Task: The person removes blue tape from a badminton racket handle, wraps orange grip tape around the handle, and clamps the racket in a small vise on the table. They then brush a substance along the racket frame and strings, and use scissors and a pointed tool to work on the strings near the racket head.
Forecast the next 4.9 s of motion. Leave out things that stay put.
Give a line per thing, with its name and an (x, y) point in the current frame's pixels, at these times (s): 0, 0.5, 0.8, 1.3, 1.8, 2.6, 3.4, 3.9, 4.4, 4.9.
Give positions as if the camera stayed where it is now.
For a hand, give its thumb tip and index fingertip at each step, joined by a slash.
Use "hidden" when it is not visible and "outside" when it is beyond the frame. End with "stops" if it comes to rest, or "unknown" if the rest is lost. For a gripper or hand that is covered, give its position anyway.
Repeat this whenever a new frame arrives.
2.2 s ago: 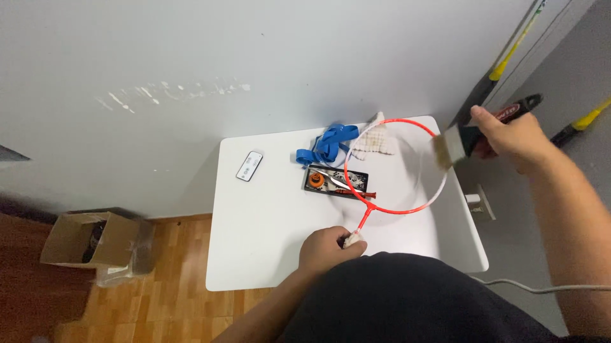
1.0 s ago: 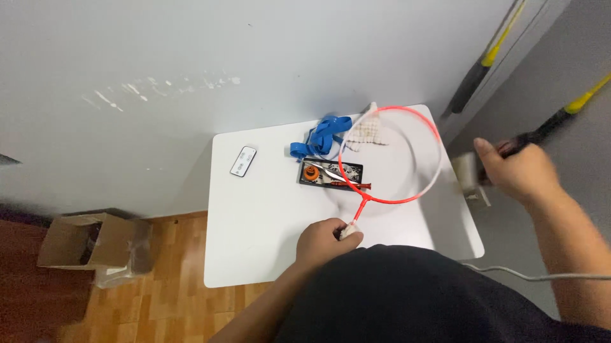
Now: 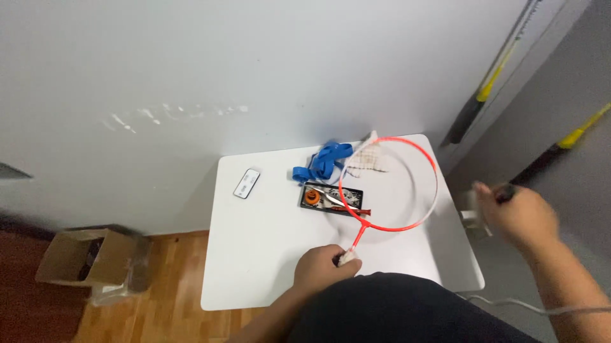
black-handled paintbrush: (489, 200) (460, 199) (465, 189) (400, 217) (389, 209) (354, 226) (362, 181) (365, 158) (405, 134) (462, 145)
right hand: (485, 180)/(491, 194) (481, 170)/(458, 194) (459, 172)/(458, 184) (424, 170)/(400, 198) (379, 193)/(389, 212) (337, 236)/(360, 240) (352, 204)/(353, 211) (352, 166)/(367, 175) (390, 135)/(402, 139) (453, 158)/(465, 169)

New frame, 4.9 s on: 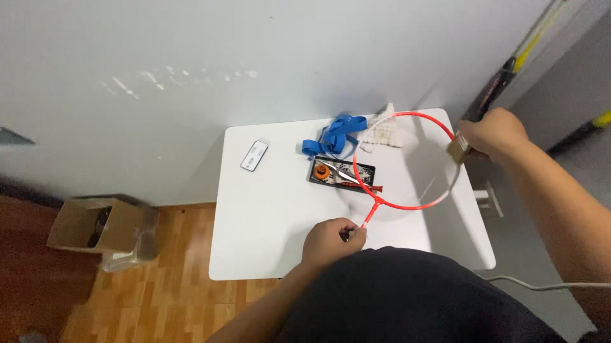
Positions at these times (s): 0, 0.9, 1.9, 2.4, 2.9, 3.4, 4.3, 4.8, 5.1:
black-handled paintbrush: (476, 116) (380, 201) (417, 193) (446, 215) (454, 230) (315, 264) (289, 255) (307, 231) (270, 233)
orange and white badminton racket: (379, 200) (379, 200) (386, 200) (410, 216) (413, 223) (393, 207) (393, 207) (393, 207) (382, 197)
left hand: (365, 233)/(356, 237) (334, 220)/(323, 203) (283, 230)/(269, 250) (269, 217)/(254, 233) (265, 217)/(254, 230) (266, 236)/(238, 232) (241, 246)/(229, 234) (319, 231)/(319, 231) (276, 222)/(281, 227)
right hand: (466, 130)/(477, 142) (375, 206)/(386, 197) (400, 198)/(400, 199) (428, 213)/(429, 222) (435, 229)/(442, 250) (312, 280)/(306, 270) (288, 286)/(297, 274) (330, 265)/(330, 235) (357, 263)/(344, 235)

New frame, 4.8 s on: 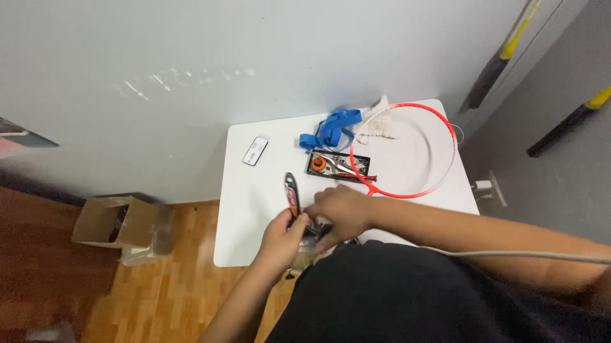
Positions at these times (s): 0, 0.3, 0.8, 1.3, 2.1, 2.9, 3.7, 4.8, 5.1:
black-handled paintbrush: (298, 217) (265, 222) (253, 226) (256, 224) (277, 207) (316, 212) (181, 232) (195, 194) (326, 196)
orange and white badminton racket: (373, 190) (367, 181) (379, 186) (400, 204) (426, 239) (424, 240) (425, 235) (422, 234) (418, 228)
small black vise: hidden (328, 229) (334, 228) (345, 227) (355, 222) stops
left hand: (309, 217)/(311, 218) (270, 211)/(276, 216) (256, 213)/(263, 225) (257, 210)/(260, 220) (288, 201)/(280, 198) (329, 212)/(328, 210) (184, 222)/(191, 221) (209, 182)/(211, 195) (338, 208)/(332, 207)
right hand: (319, 248)/(321, 220) (345, 246)/(335, 222) (349, 240)/(329, 212) (357, 237)/(356, 222) (356, 233)/(364, 231) (354, 242)/(364, 236) stops

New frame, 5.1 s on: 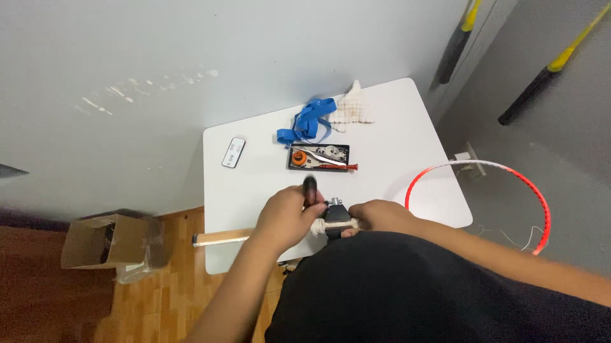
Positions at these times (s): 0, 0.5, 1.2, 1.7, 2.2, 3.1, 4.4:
black-handled paintbrush: (310, 195) (280, 252) (372, 184) (407, 160) (422, 77) (368, 166) (260, 180)
orange and white badminton racket: (406, 215) (373, 181) (368, 185) (357, 183) (357, 185) (354, 184) (346, 179)
small black vise: (337, 219) (330, 224) hidden hidden hidden hidden (312, 233)
left hand: (324, 206)/(318, 205) (291, 252)/(291, 256) (346, 181)/(343, 184) (346, 224)/(338, 222) (345, 225)/(337, 228) (345, 225)/(339, 219) (288, 176)/(273, 155)
right hand: (341, 238)/(359, 228) (382, 216)/(378, 197) (360, 213)/(356, 202) (398, 177)/(405, 169) (407, 83)/(418, 87) (369, 187)/(368, 184) (336, 197)/(329, 202)

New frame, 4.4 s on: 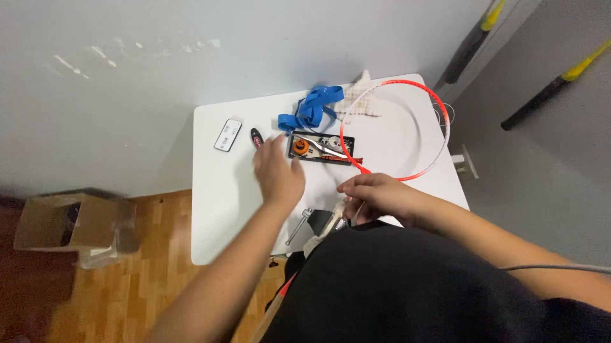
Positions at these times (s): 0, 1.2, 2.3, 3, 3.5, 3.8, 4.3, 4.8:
black-handled paintbrush: (267, 162) (280, 153) stops
red pointed tool: (343, 158) hidden (348, 155) (303, 129) (315, 125) (324, 138) (362, 117) (414, 98)
metal tweezers: (323, 148) hidden (443, 138) (450, 140) (448, 136) (461, 139) (458, 141) (446, 141)
left hand: (294, 160)/(280, 136) (370, 134)/(366, 129) (337, 165)/(330, 159) (297, 145)/(292, 142) (327, 124)/(321, 125) (315, 134)/(316, 138) (383, 128)/(375, 135) (428, 127)/(413, 117)
right hand: (348, 188)/(337, 192) (368, 140)/(353, 147) (442, 114)/(435, 123) (451, 116)/(443, 121) (446, 115)/(439, 123) (453, 108)/(450, 114) (455, 112)/(452, 119) (445, 125)/(444, 131)

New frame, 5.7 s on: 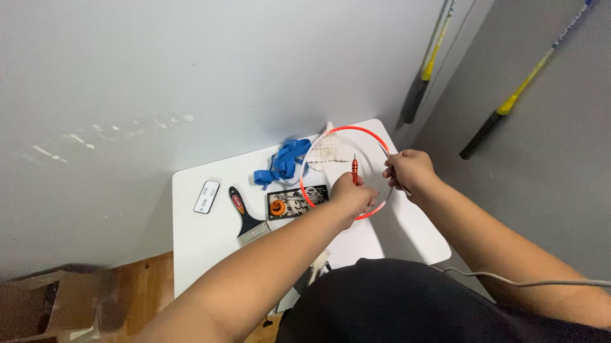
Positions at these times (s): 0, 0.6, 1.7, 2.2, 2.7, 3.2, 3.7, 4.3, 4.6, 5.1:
red pointed tool: (354, 171) (355, 174) (357, 176) (345, 170) (339, 175) (332, 176) (328, 171) (326, 159) (341, 145) (365, 141)
metal tweezers: (395, 173) (387, 169) (373, 167) (371, 165) (361, 165) (360, 169) (358, 162) (362, 157) (362, 155) (368, 150)
left hand: (375, 191)/(362, 182) (370, 191)/(360, 190) (367, 194)/(359, 192) (370, 184)/(352, 187) (358, 185)/(346, 185) (356, 181)/(342, 186) (347, 176)/(339, 181) (347, 173)/(338, 169) (347, 162)/(337, 159) (358, 147)/(355, 143)
right hand: (389, 158)/(387, 164) (384, 153)/(382, 162) (374, 156)/(369, 161) (374, 158)/(367, 162) (360, 156)/(363, 165) (366, 160)/(361, 168) (377, 155)/(376, 158) (398, 200)/(413, 181) stops

